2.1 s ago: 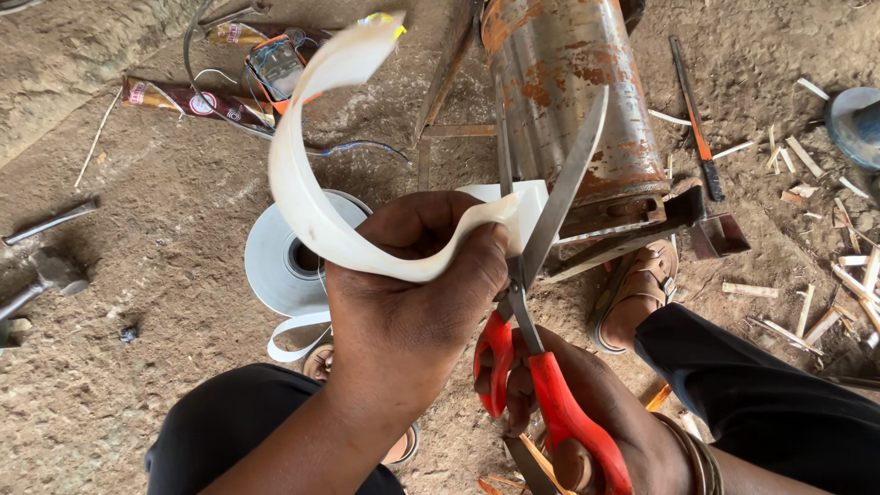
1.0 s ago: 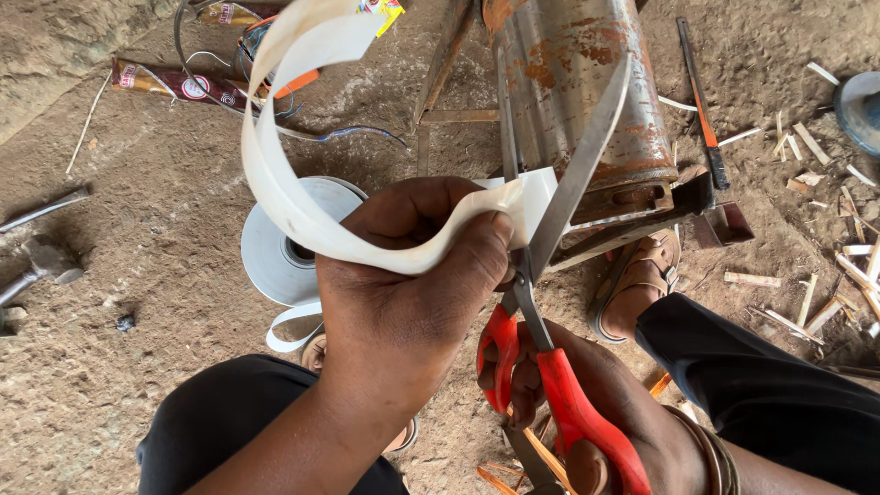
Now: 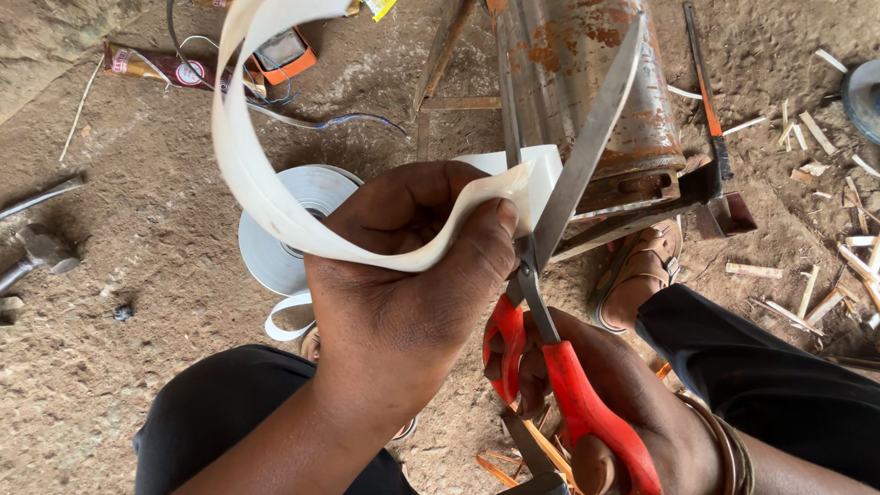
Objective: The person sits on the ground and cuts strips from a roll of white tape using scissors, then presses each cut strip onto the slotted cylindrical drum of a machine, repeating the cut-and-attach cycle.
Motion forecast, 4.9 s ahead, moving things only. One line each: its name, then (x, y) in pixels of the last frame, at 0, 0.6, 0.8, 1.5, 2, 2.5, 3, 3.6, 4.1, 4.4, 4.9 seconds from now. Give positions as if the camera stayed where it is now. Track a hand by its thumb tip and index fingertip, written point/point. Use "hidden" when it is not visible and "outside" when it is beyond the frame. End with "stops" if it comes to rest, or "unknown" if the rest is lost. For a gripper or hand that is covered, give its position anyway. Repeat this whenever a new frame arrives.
red-handled scissors: (528, 275) (532, 275) (534, 277) (532, 284) (532, 291) (536, 294) (535, 297) (534, 296) (535, 294) (772, 120) (658, 95)
stained beige tape strip: (254, 199) (225, 222) (222, 216) (233, 229) (234, 231) (246, 225) (240, 227) (253, 223) (254, 216) (329, 195) (463, 223)
white tape strip: (245, 124) (167, 130) (158, 130) (221, 169) (203, 165) (247, 170) (209, 155) (232, 164) (234, 162) (293, 74) hidden
left hand: (495, 218)/(488, 189) (496, 218)/(493, 190) (499, 216)/(496, 187) (498, 226)/(495, 194) (501, 235)/(498, 198) (505, 232)/(502, 198) (503, 235)/(497, 198) (500, 231)/(496, 198) (499, 227)/(490, 193) (512, 236)/(514, 217) (544, 273)/(543, 256)
right hand: (589, 452)/(494, 354) (601, 454)/(516, 385) (584, 448)/(499, 351) (583, 463)/(510, 371) (575, 471)/(498, 372) (584, 479)/(510, 377) (584, 481)/(515, 378) (580, 488)/(520, 382) (541, 406)/(541, 367) (689, 163)/(711, 142) (665, 115)/(688, 104)

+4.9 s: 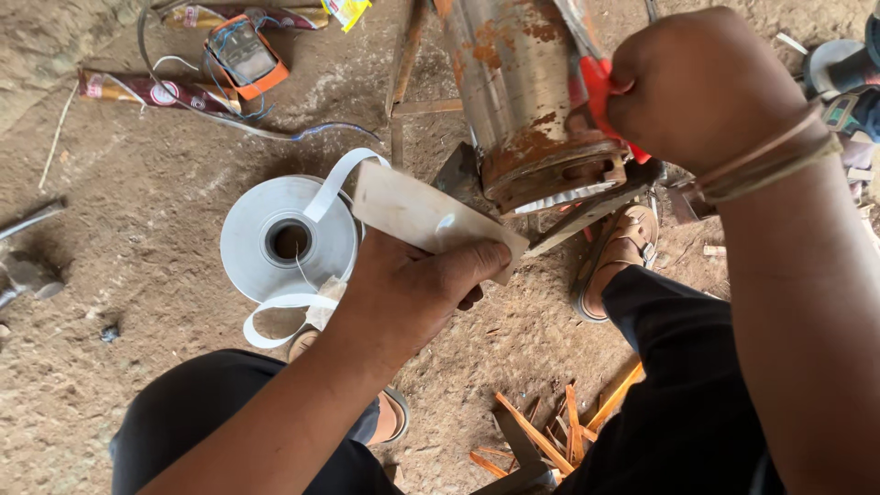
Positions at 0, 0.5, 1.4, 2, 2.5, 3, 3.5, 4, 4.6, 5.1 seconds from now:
red-handled scissors: (594, 80) (541, 58) (544, 39) stops
stained beige tape strip: (413, 213) (418, 212) (480, 237) (398, 207) (386, 132) (384, 123) (411, 151) (478, 205) (418, 219) (423, 228)
white tape strip: hidden hidden (424, 204) (623, 30) (464, 212) (526, 217) (539, 233) (563, 273) (571, 278) (614, 288)
left hand: (493, 256)/(493, 240) (505, 264)/(501, 243) (503, 322)/(515, 304) (412, 241)/(449, 220) (415, 202)/(418, 176) (448, 236)/(444, 157) (451, 267)/(453, 212) (506, 281)/(513, 236) (515, 304)/(503, 254) (517, 300)/(511, 284)
right hand: (608, 100)/(629, 88) (526, 83)/(552, 55) (507, 200)/(494, 214) (595, 207)/(595, 164) (532, 266)/(554, 239) (575, 277)/(595, 242) (595, 291)/(603, 268) (531, 311)/(495, 222) (558, 310)/(552, 262) (546, 304)/(563, 281)

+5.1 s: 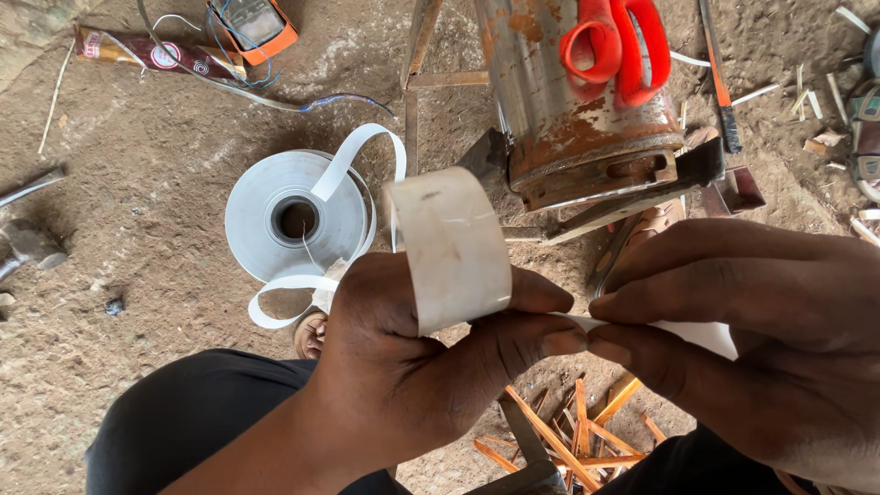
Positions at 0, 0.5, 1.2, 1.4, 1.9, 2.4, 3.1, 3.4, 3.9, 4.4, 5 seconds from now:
stained beige tape strip: (451, 245) (457, 256) (471, 256) (483, 267) (490, 269) (491, 265) (497, 264) (495, 265) (492, 258) (500, 259) (492, 247)
white tape strip: (681, 334) (674, 346) (560, 379) (550, 373) (540, 384) (548, 391) (555, 387) (554, 386) (560, 381) (578, 382) (563, 368)
left hand: (561, 340)/(554, 319) (573, 356)/(570, 339) (525, 290)/(518, 300) (528, 301)/(520, 309) (533, 291)/(532, 287) (531, 292)/(530, 290) (539, 292)/(540, 283) (540, 293)/(540, 285) (536, 284)/(533, 281) (538, 288)/(541, 283) (538, 279)/(534, 265)
right hand: (589, 338)/(613, 315) (614, 357)/(611, 321) (548, 238)/(543, 237) (555, 219)/(550, 228) (535, 201)/(526, 200) (533, 201)/(526, 194) (544, 199)/(529, 199) (532, 201)/(523, 197) (525, 206)/(527, 191) (529, 223)/(542, 213) (531, 227)/(534, 225)

